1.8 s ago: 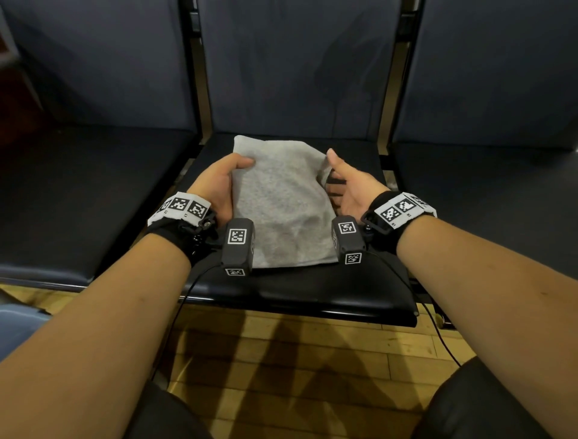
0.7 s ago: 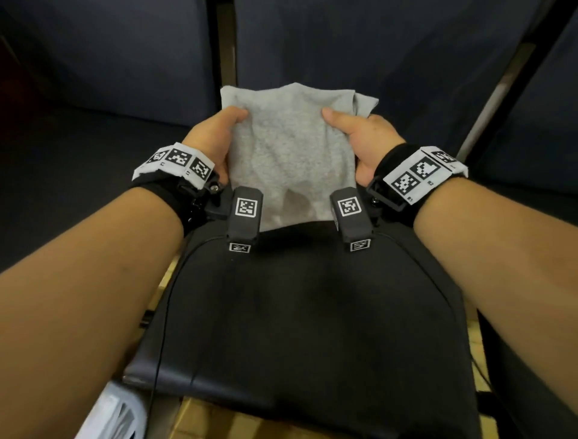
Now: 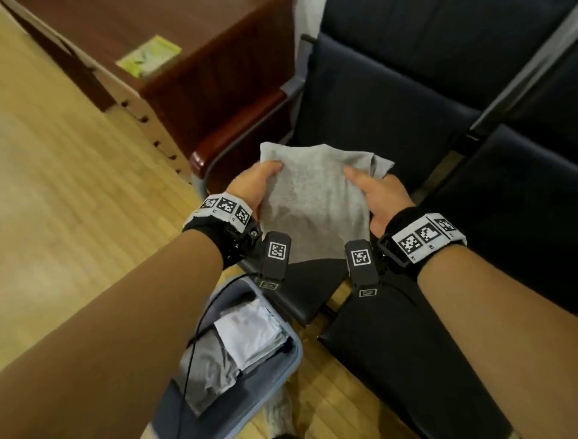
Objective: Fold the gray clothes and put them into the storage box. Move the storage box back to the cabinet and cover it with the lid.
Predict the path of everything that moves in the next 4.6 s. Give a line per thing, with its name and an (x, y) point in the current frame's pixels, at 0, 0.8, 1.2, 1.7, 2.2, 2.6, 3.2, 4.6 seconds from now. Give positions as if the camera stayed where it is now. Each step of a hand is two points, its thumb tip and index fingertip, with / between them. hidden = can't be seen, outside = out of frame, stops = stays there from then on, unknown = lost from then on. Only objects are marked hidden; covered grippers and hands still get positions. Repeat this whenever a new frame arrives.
folded gray garment: (315, 201) (181, 355) (190, 385) (192, 372) (179, 380) (173, 366) (172, 331) outside
blue plastic storage box: (226, 362) (226, 362) (226, 362) (226, 362) (232, 356) (225, 353) (209, 344) outside
left hand: (282, 162)/(286, 171) (145, 354)/(149, 348) (162, 384)/(163, 383) (163, 374)/(167, 384) (148, 412)/(145, 415) (128, 393)/(123, 396) (147, 410)/(154, 415) outside
right hand: (342, 165)/(340, 168) (185, 325)/(187, 323) (191, 359)/(197, 361) (198, 348)/(204, 341) (170, 331)/(174, 320) (181, 309)/(187, 307) (207, 296)/(221, 305) outside

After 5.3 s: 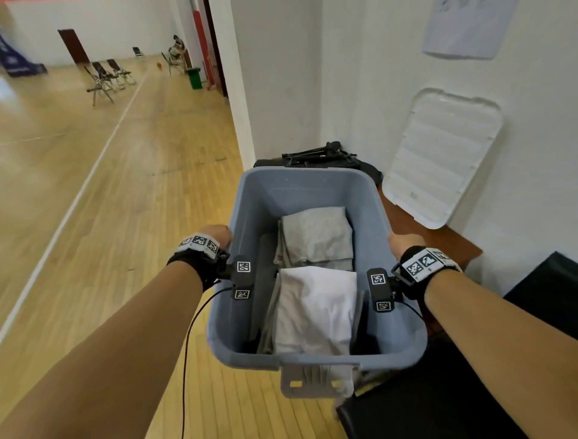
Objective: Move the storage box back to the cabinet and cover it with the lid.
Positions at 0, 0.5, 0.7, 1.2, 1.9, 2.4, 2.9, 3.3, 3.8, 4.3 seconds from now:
folded gray garment: (315, 237) (361, 215) (368, 211) (377, 214) (390, 201) stops
blue plastic storage box: (316, 270) (354, 245) (356, 241) (359, 236) (362, 222) (376, 219) stops
white plastic lid: (443, 158) (443, 158) (443, 158) (443, 158) (443, 158) (443, 158) (448, 147) (443, 130) (432, 102) (394, 106)
left hand: (225, 240)/(225, 245) (296, 192)/(297, 196) (306, 181)/(310, 183) (325, 175)/(329, 177) (344, 155)/(346, 157) (401, 107)/(393, 116) (416, 88)/(411, 106) (405, 66)/(401, 96) (386, 42)/(386, 60) (348, 68)/(349, 70)
right hand: (390, 237)/(398, 248) (416, 220)/(421, 235) (412, 224)/(418, 238) (403, 217)/(410, 234) (422, 186)/(426, 202) (483, 121)/(492, 144) (497, 119)/(499, 143) (501, 101)/(502, 121) (516, 65)/(515, 92) (434, 103)/(423, 97)

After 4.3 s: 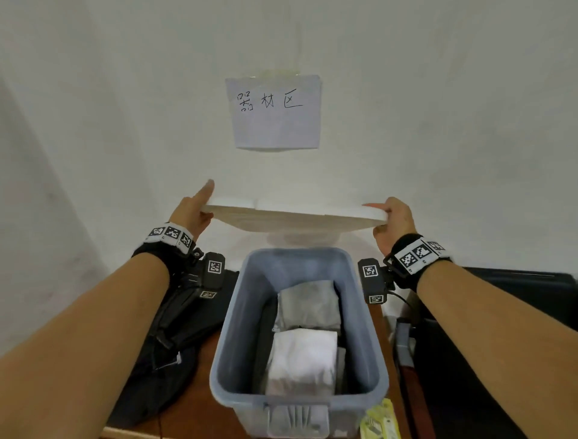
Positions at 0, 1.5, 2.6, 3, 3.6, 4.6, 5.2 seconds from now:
white plastic lid: (294, 217) (297, 320) (297, 322) (296, 326) (293, 329) (303, 311) (302, 309)
left hand: (218, 193)/(206, 193) (228, 370)/(215, 364) (267, 375)/(258, 351) (261, 375)/(259, 352) (258, 359)/(255, 343) (294, 272)/(276, 254) (289, 282)/(276, 262)
right hand: (382, 209)/(372, 207) (367, 359)/(373, 356) outside/(324, 382) (309, 406)/(318, 382) (307, 353)/(316, 354) (297, 239)/(306, 236) (301, 250)/(307, 245)

